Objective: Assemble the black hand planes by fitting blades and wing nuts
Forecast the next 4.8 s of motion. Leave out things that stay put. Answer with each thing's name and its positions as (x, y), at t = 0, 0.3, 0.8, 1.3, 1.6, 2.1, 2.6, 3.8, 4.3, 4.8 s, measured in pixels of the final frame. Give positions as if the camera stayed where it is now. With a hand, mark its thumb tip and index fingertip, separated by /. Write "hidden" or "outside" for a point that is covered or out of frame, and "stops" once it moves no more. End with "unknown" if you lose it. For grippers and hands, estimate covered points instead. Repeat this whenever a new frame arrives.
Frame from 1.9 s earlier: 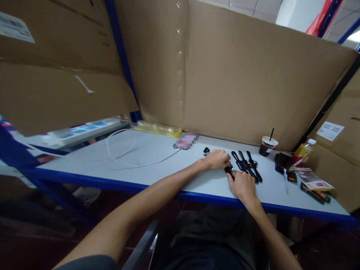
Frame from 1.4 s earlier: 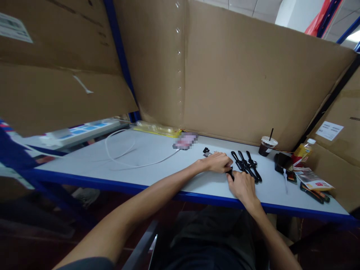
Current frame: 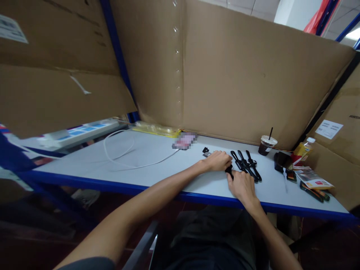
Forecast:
left hand: (230, 162)/(226, 165) (230, 162)/(226, 165) (231, 164)/(225, 167) (229, 162)/(225, 164) (232, 167)/(224, 167) (228, 161)/(227, 164) (233, 168)/(227, 166) (230, 164)/(229, 163) (224, 167)/(229, 167) (232, 165)/(229, 164)

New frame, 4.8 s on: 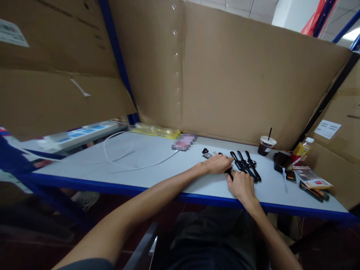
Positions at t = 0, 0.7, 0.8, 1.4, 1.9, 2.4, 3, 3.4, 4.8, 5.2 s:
left hand: (231, 166)/(228, 165) (234, 168)/(229, 166) (234, 168)/(229, 166) (233, 168)/(230, 165) (234, 167)/(230, 165) (235, 166)/(231, 163) (236, 165)/(230, 165) (235, 160)/(228, 162) stops

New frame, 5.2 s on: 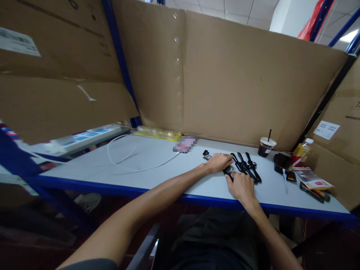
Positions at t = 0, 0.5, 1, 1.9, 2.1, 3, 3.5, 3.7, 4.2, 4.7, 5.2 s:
black smartwatch: (228, 170) (228, 168) (228, 169) (227, 171) (227, 170) (233, 166) (236, 168) stops
black smartwatch: (251, 166) (251, 166) (251, 166) (251, 166) (251, 166) (251, 166) (252, 166) (252, 166) (256, 168) (261, 168) (235, 170)
left hand: (233, 162)/(229, 162) (223, 155)/(219, 158) (230, 161)/(228, 161) (236, 163)/(229, 166) (235, 159)/(230, 162) (223, 152)/(217, 155) (230, 161)/(224, 162) (231, 166)/(226, 167) (222, 158)/(219, 159) (223, 154)/(220, 156) (225, 153)/(222, 156)
right hand: (228, 175)/(233, 178) (229, 175)/(233, 178) (229, 175)/(233, 178) (228, 176)/(232, 178) (228, 176)/(232, 179) (235, 172)/(240, 172) (257, 172)/(261, 174) (257, 173)/(261, 175) (261, 174)/(265, 176) (263, 174)/(266, 176) (241, 178)/(241, 181)

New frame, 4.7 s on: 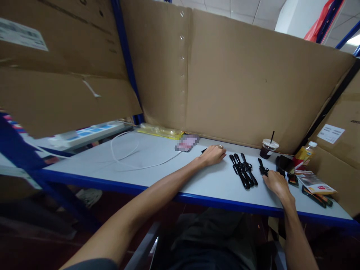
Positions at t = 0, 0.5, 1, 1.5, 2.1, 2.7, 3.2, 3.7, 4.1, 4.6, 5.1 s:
black smartwatch: (238, 170) (238, 170) (238, 170) (245, 166) stops
black smartwatch: (263, 170) (236, 171) (231, 170) (235, 169) (232, 173) (233, 171) stops
black smartwatch: (247, 167) (247, 167) (247, 167) (255, 166) stops
left hand: (225, 154)/(222, 157) (227, 153)/(224, 156) (230, 158)/(226, 161) (230, 161)/(228, 162) (236, 170)/(230, 170) (235, 166)/(231, 167) (233, 168)/(232, 167) (232, 168)/(234, 169) (233, 167)/(232, 167) (234, 168)/(229, 170) (233, 167)/(229, 167)
right hand: (265, 176)/(268, 178) (242, 180)/(243, 182) (235, 178)/(236, 178) (239, 177)/(240, 177) (235, 177)/(240, 179) (234, 175)/(238, 179) stops

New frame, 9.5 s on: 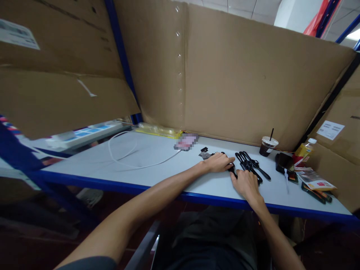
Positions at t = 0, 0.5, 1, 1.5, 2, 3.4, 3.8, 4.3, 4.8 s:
small flat black piece: hidden hidden hidden hidden (227, 151) (208, 156) stops
left hand: (232, 165)/(230, 164) (232, 165)/(229, 164) (232, 164)/(231, 162) (230, 162)/(230, 163) (228, 146)/(226, 148) (212, 147)/(212, 149) (212, 147)/(212, 148) (211, 148)/(213, 148) (211, 146)/(213, 145)

